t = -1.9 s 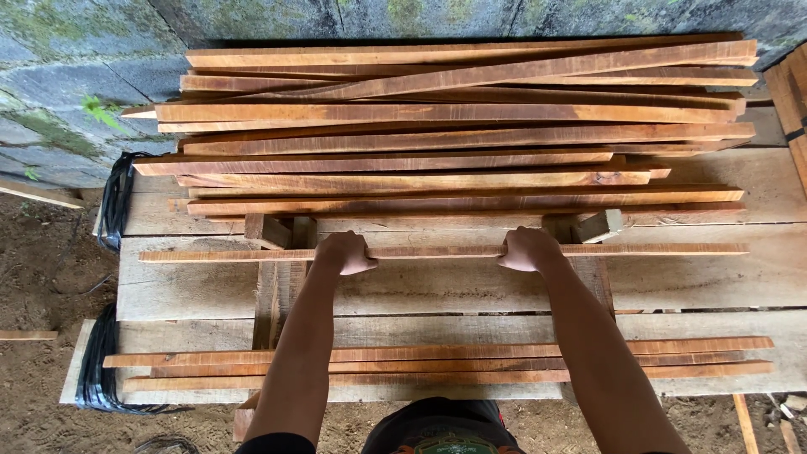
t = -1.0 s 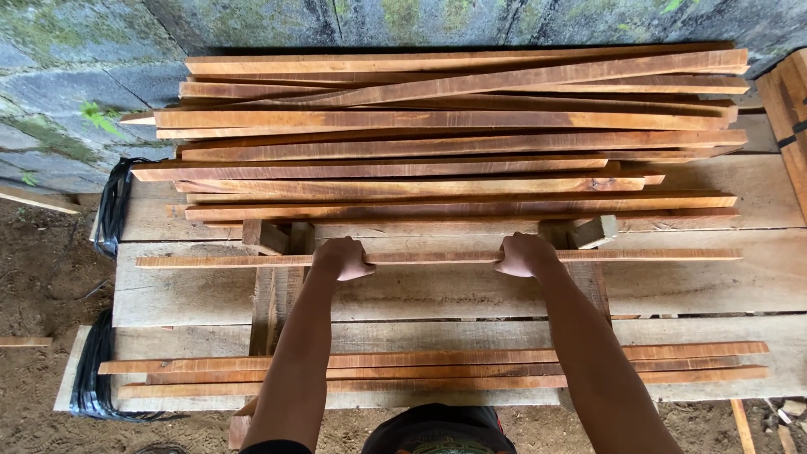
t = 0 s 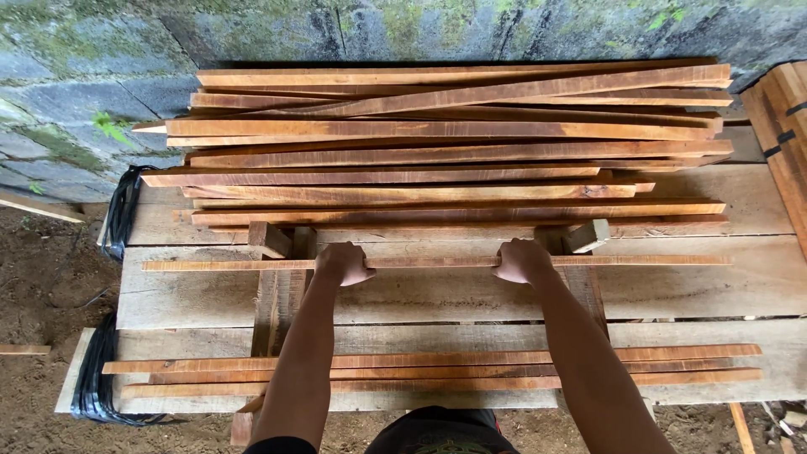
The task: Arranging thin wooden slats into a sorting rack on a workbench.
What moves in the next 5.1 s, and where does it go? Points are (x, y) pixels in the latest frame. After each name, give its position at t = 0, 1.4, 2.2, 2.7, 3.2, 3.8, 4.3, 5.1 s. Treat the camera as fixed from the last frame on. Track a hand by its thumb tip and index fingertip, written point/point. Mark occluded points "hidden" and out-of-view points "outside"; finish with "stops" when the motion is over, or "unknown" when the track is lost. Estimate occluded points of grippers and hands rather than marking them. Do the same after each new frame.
thin orange-brown wooden slat: (435, 262) (437, 266) (438, 266) (439, 281) (441, 293) (436, 307) (437, 316) (440, 332)
left hand: (373, 277)/(355, 276) (374, 281)/(365, 259) (381, 275)/(363, 261) (373, 287)/(365, 260) (366, 300)/(365, 281) (363, 317)/(361, 304) (368, 308)/(361, 308) (366, 315)/(357, 333)
right hand: (502, 273)/(507, 270) (481, 282)/(497, 259) (479, 274)/(492, 259) (495, 281)/(495, 257) (499, 303)/(502, 284) (491, 314)/(503, 301) (494, 310)/(504, 314) (500, 308)/(511, 325)

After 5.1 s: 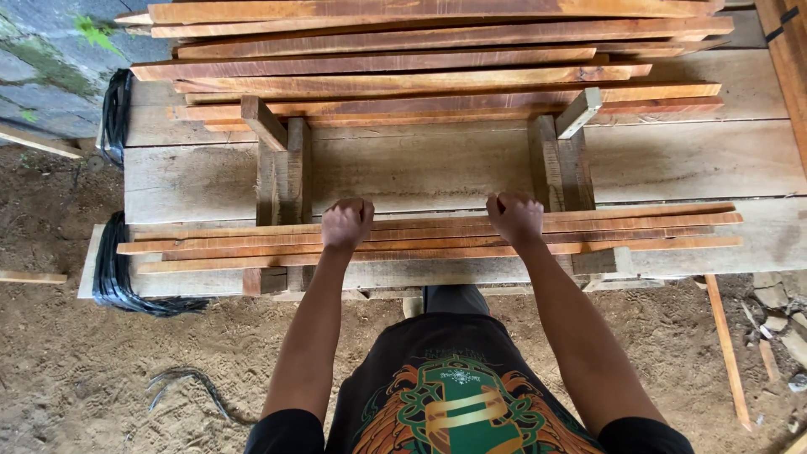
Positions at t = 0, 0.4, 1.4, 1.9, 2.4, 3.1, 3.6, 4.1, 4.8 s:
thin reddish-brown wooden slat: (454, 37) (454, 37) (454, 37) (454, 37) (454, 37) (454, 37) (454, 37) (447, 45) (436, 34)
orange wooden slat with dark middle: (432, 8) (432, 8) (432, 8) (432, 8) (433, 8) outside outside (414, 43) (414, 43)
left hand: (365, 208)/(358, 225) (380, 218)/(359, 234) (368, 208)/(365, 213) (359, 116)/(356, 117) (352, 27)/outside (350, 5)/outside (347, 35)/(340, 19) (358, 65)/(349, 43) (362, 35)/(336, 8)
right hand: (491, 199)/(501, 215) (475, 206)/(497, 235) (483, 184)/(493, 199) (490, 106)/(492, 110) (512, 16)/outside (511, 3)/(514, 1) (501, 10)/(496, 4) (497, 41)/(502, 27) (507, 39)/(524, 19)

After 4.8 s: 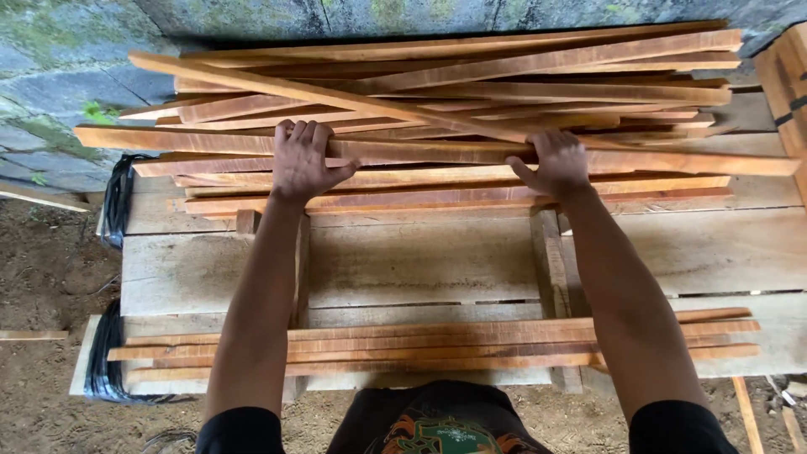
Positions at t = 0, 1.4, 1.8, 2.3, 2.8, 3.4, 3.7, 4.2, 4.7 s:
thin reddish-brown wooden slat: (436, 151) (447, 258) (449, 256) (449, 265) (439, 265) (445, 287) (446, 299) (449, 304) (447, 311)
left hand: (357, 160)/(330, 137) (368, 271)/(342, 253) (358, 252)/(347, 247) (362, 269)/(345, 251) (363, 272)/(342, 256) (346, 306)/(334, 281) (342, 303)/(332, 297) (354, 313)/(342, 299) (352, 315)/(348, 311)
right hand: (511, 159)/(529, 140) (489, 268)/(504, 250) (487, 266)/(502, 246) (484, 283)/(498, 242) (486, 273)/(503, 254) (501, 297)/(511, 263) (503, 294)/(510, 281) (497, 301)/(512, 291) (507, 299)/(515, 300)

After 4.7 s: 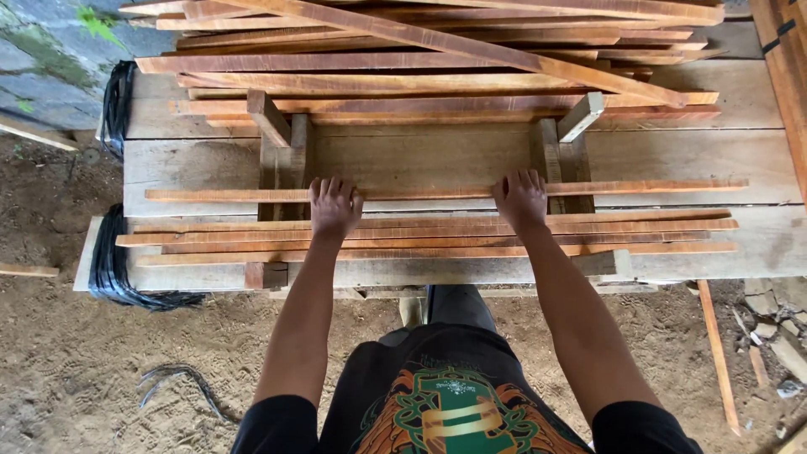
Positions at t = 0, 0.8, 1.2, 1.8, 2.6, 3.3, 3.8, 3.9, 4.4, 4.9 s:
thin reddish-brown wooden slat: (445, 193) (444, 209) stops
orange wooden slat with dark middle: (416, 35) (416, 35) (416, 35) (416, 35) (415, 23) (430, 33) (431, 123) (428, 127) (423, 134) (421, 144)
left hand: (356, 193)/(352, 190) (349, 203)/(345, 207) (348, 203)/(345, 209) (349, 178)/(338, 194) (353, 27)/(347, 4) (331, 53)/(317, 26) (340, 145)/(331, 129) (346, 149)/(339, 133) (357, 142)/(348, 131) (355, 140)/(345, 134)
right hand: (501, 182)/(508, 183) (504, 195)/(514, 199) (504, 191)/(514, 198) (502, 171)/(508, 181) (503, 57)/(512, 42) (527, 49)/(533, 23) (501, 130)/(524, 115) (497, 137)/(516, 123) (487, 134)/(501, 132) (493, 142)/(503, 138)

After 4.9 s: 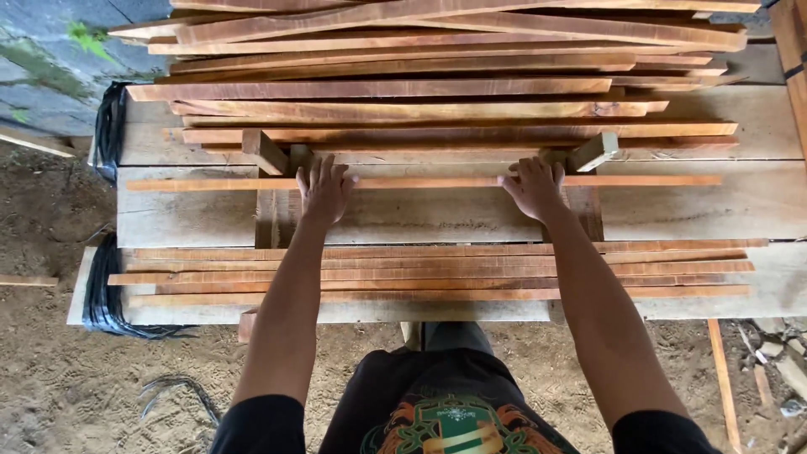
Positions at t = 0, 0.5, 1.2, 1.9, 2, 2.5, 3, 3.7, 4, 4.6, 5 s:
orange wooden slat with dark middle: (424, 182) (426, 189) (432, 198) (423, 218) (421, 220) (428, 233) stops
left hand: (355, 176)/(345, 168) (358, 195)/(345, 179) (346, 206)/(343, 196) (354, 225)/(347, 211) (355, 225)/(350, 213) (354, 224)/(354, 227) (360, 224)/(351, 238) stops
right hand: (500, 177)/(510, 171) (494, 193)/(510, 174) (513, 200)/(520, 185) (504, 219)/(524, 201) (503, 218)/(522, 206) (513, 214)/(524, 226) (500, 217)/(515, 240) (514, 221)/(522, 232) (512, 223)/(519, 233) (484, 240)/(513, 234) (479, 253)/(501, 233)

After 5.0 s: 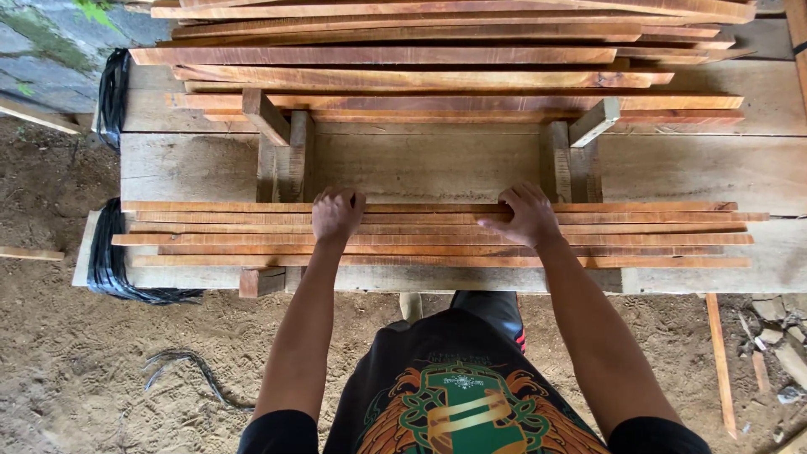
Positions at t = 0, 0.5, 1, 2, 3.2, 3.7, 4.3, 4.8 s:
slightly bowed pinkish-brown wooden slat: outside outside outside outside (467, 85) (444, 103) (450, 143) (459, 159)
left hand: (359, 195)/(355, 203) (359, 194)/(355, 203) (354, 186)/(349, 204) (350, 0)/outside (344, 145)/(342, 133) (364, 147)/(360, 128) (365, 158)/(358, 138) (365, 167)/(357, 158)
right hand: (479, 223)/(502, 204) (476, 234)/(492, 204) (494, 185)/(510, 202) outside (503, 130)/(513, 123) (485, 151)/(492, 132) (481, 157)/(491, 141) (482, 163)/(496, 154)

